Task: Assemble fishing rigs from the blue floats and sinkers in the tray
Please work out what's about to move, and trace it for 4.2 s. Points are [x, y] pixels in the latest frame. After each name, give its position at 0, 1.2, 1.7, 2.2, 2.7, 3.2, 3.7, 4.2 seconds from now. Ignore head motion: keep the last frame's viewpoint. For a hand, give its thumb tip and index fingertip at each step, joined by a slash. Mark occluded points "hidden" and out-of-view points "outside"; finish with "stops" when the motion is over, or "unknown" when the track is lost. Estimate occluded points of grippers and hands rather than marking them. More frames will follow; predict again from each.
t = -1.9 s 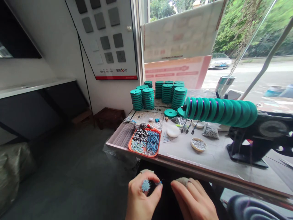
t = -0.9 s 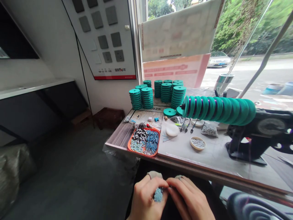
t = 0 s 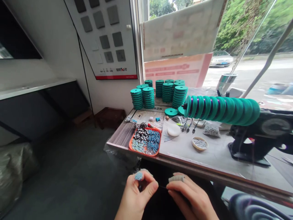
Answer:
bundle of light-blue rig stoppers: [139, 176] [150, 180] [150, 180] [151, 181] [150, 181] [150, 181] [150, 180] [152, 184]
right hand: [172, 189]/[170, 192] [171, 195]/[170, 200] [170, 193]/[170, 200] [175, 191]/[172, 195] [171, 193]/[169, 199] [177, 191]/[173, 194] [173, 192]/[171, 199] [178, 190]/[174, 192]

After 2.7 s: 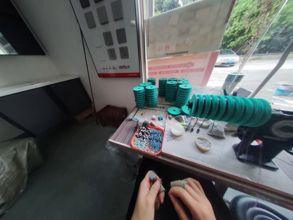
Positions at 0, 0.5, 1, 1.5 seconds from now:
right hand: [175, 191]/[172, 197] [181, 189]/[177, 192] [176, 190]/[175, 197] [181, 188]/[178, 190]

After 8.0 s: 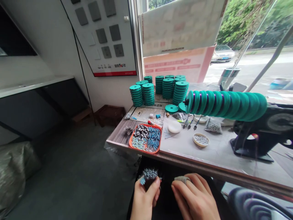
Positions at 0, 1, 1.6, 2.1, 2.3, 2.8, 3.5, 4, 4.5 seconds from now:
bundle of light-blue rig stoppers: [143, 181] [129, 167] [122, 128] [132, 136] [137, 141] [146, 168] [145, 168] [142, 175] [142, 175]
bundle of gray rig stoppers: [150, 174] [137, 156] [129, 127] stops
slim blue float: hidden hidden [184, 173] [186, 172] [184, 171] [179, 169] [183, 168] hidden hidden
small metal sinker: hidden hidden hidden hidden [150, 150] [161, 178] [161, 177] [163, 180] [163, 181]
left hand: [160, 177]/[155, 184] [145, 158]/[137, 162] [129, 130]/[129, 129] [141, 136]/[141, 135] [152, 154]/[149, 151] [161, 174]/[157, 172] [162, 174]/[158, 168] [165, 177]/[156, 172] [166, 179]/[157, 176]
right hand: [179, 186]/[174, 190] [173, 183]/[178, 195] [175, 187]/[173, 189] [177, 185]/[175, 188] [176, 188]/[172, 191] [173, 192]/[167, 198] [174, 188]/[170, 194] [178, 185]/[174, 193] [177, 186]/[170, 188]

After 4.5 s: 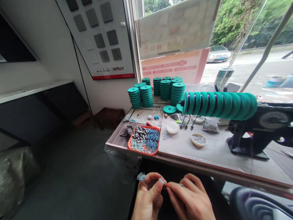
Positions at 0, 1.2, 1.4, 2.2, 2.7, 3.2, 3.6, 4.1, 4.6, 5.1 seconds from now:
bundle of light-blue rig stoppers: [141, 177] [143, 185] [142, 182] [142, 182] [122, 132] hidden hidden hidden [139, 180] [137, 180]
bundle of gray rig stoppers: [129, 130] [129, 130] [129, 130] [129, 130] [128, 126] [127, 124] [123, 118] [149, 169] [146, 176] [143, 175]
small metal sinker: [162, 182] [166, 189] [165, 188] hidden hidden hidden hidden hidden hidden hidden
left hand: [164, 180]/[156, 177] [166, 187]/[161, 187] [163, 180]/[159, 187] [162, 178]/[154, 191] [133, 134]/[132, 137] [132, 122]/[128, 126] [126, 117]/[123, 119] [157, 172]/[155, 176] [159, 177]/[157, 180] [158, 176]/[154, 178]
right hand: [175, 187]/[168, 189] [171, 190]/[166, 186] [172, 188]/[167, 185] [178, 180]/[167, 175] [175, 182]/[171, 185] [174, 184]/[171, 188] [173, 185]/[170, 189] [178, 188]/[172, 188] [177, 188]/[170, 191] [177, 190]/[171, 192]

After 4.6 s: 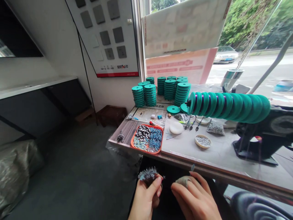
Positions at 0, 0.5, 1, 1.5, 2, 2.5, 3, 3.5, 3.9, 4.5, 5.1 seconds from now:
bundle of light-blue rig stoppers: [141, 177] [139, 177] [138, 177] [142, 185] [143, 188] [143, 192] [142, 175] [150, 172] [155, 170] [157, 174] [157, 175]
bundle of gray rig stoppers: [149, 174] [146, 173] [146, 174] [150, 178] [152, 180] [151, 185] [157, 169] [133, 123] [132, 128] stops
slim blue float: [193, 167] [194, 168] [194, 169] [197, 170] [198, 170] [197, 172] [197, 175] [192, 166] [190, 169] stops
left hand: [162, 175]/[159, 178] [160, 174]/[156, 176] [160, 174]/[156, 176] [162, 179]/[154, 177] [163, 180]/[157, 179] [167, 182]/[162, 186] [155, 170]/[148, 174] [136, 125]/[133, 120] [162, 174]/[159, 179] [165, 179]/[161, 184] [166, 180]/[160, 185]
right hand: [181, 188]/[173, 190] [181, 189]/[174, 191] [181, 189]/[174, 192] [184, 187]/[178, 189] [184, 187]/[178, 190] [176, 192]/[171, 177] [176, 191]/[176, 202] [181, 183]/[175, 185] [179, 190]/[174, 188] [178, 188]/[173, 186] [179, 187]/[174, 185]

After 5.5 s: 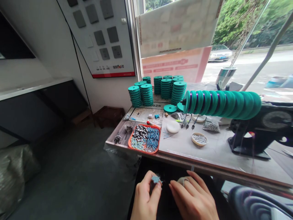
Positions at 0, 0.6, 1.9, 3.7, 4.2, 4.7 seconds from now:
bundle of light-blue rig stoppers: [156, 179] [158, 188] [140, 175] [166, 184] [176, 176] [172, 177]
left hand: [161, 181]/[158, 190] [167, 180]/[165, 189] [159, 173]/[153, 181] [184, 179]/[175, 186] [191, 173]/[188, 166] [194, 187]/[185, 187]
right hand: [177, 184]/[171, 185] [176, 185]/[170, 178] [179, 184]/[172, 185] [208, 135]/[206, 134] [204, 138]/[201, 141] [192, 198]/[192, 205]

